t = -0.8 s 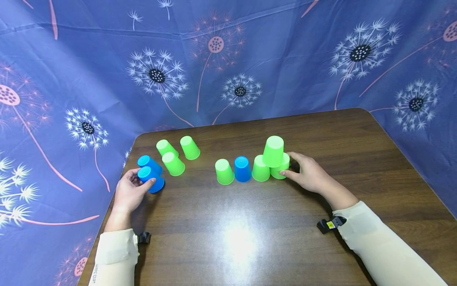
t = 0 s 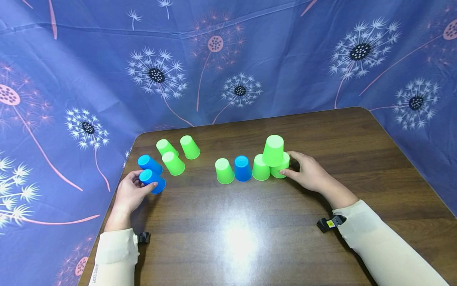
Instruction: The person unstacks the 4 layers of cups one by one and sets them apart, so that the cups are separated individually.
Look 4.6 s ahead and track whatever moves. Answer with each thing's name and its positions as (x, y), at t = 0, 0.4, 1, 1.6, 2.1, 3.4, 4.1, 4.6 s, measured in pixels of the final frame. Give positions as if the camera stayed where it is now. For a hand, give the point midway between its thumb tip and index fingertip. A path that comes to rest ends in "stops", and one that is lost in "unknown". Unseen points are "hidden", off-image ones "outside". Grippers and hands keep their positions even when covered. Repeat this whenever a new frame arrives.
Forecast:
green plastic cup: (273, 150) (273, 150) (273, 150) (273, 150) (273, 149) (231, 136) (199, 144) (198, 155)
left hand: (151, 178) (138, 169) (193, 149) (253, 148) (277, 144) (232, 129) (200, 138) (198, 149)

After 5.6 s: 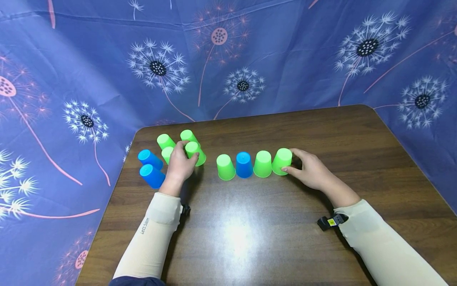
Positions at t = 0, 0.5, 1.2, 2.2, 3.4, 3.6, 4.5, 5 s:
green plastic cup: (226, 167) (226, 167) (226, 167) (228, 166) (206, 161) (201, 162) (182, 170) (179, 173)
left hand: (195, 147) (193, 142) (217, 149) (229, 162) (206, 156) (201, 157) (182, 165) (177, 167)

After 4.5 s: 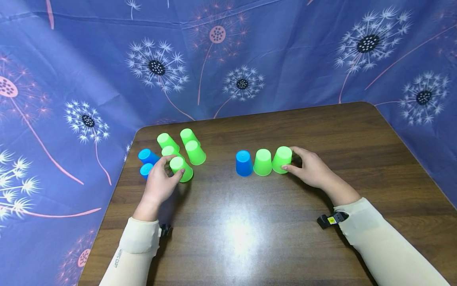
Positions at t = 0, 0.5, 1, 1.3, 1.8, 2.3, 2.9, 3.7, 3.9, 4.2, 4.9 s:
green plastic cup: (181, 169) (179, 172) (178, 172) (171, 174) stops
blue plastic cup: (244, 163) (244, 163) (244, 163) (244, 163) (244, 163) (244, 163) (243, 164) (240, 162) (234, 160) (226, 160) (208, 162)
left hand: (182, 164) (177, 166) (176, 163) (176, 159) (200, 150) (231, 156) (246, 161) (242, 158) (236, 156) (228, 156) (210, 158)

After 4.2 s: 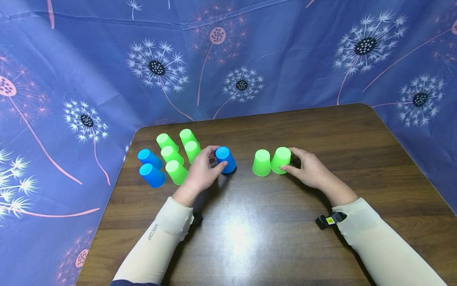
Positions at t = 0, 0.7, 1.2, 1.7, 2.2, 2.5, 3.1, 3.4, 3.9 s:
blue plastic cup: (226, 160) (208, 162) (200, 165) stops
left hand: (227, 156) (209, 158) (201, 160) (200, 163) (199, 161) (198, 155) (225, 150) (237, 152) (260, 156)

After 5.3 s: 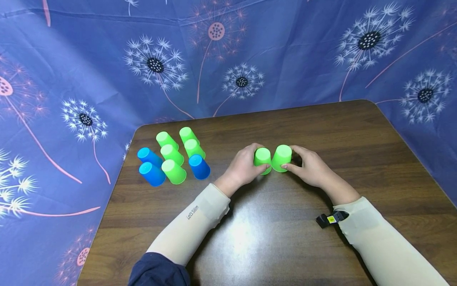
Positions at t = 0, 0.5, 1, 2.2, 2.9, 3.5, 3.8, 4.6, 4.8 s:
green plastic cup: (263, 160) (259, 158) (248, 161) (214, 170) (196, 180) (189, 184) stops
left hand: (271, 158) (266, 155) (255, 157) (218, 167) (200, 178) (191, 182) stops

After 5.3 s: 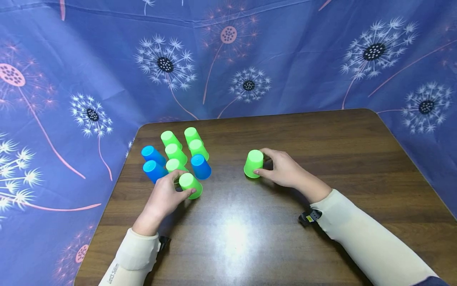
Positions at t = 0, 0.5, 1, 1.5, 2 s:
green plastic cup: (253, 164) (233, 170) (222, 172) (216, 174) hidden
right hand: (259, 164) (237, 171) (226, 173) (220, 176) unknown

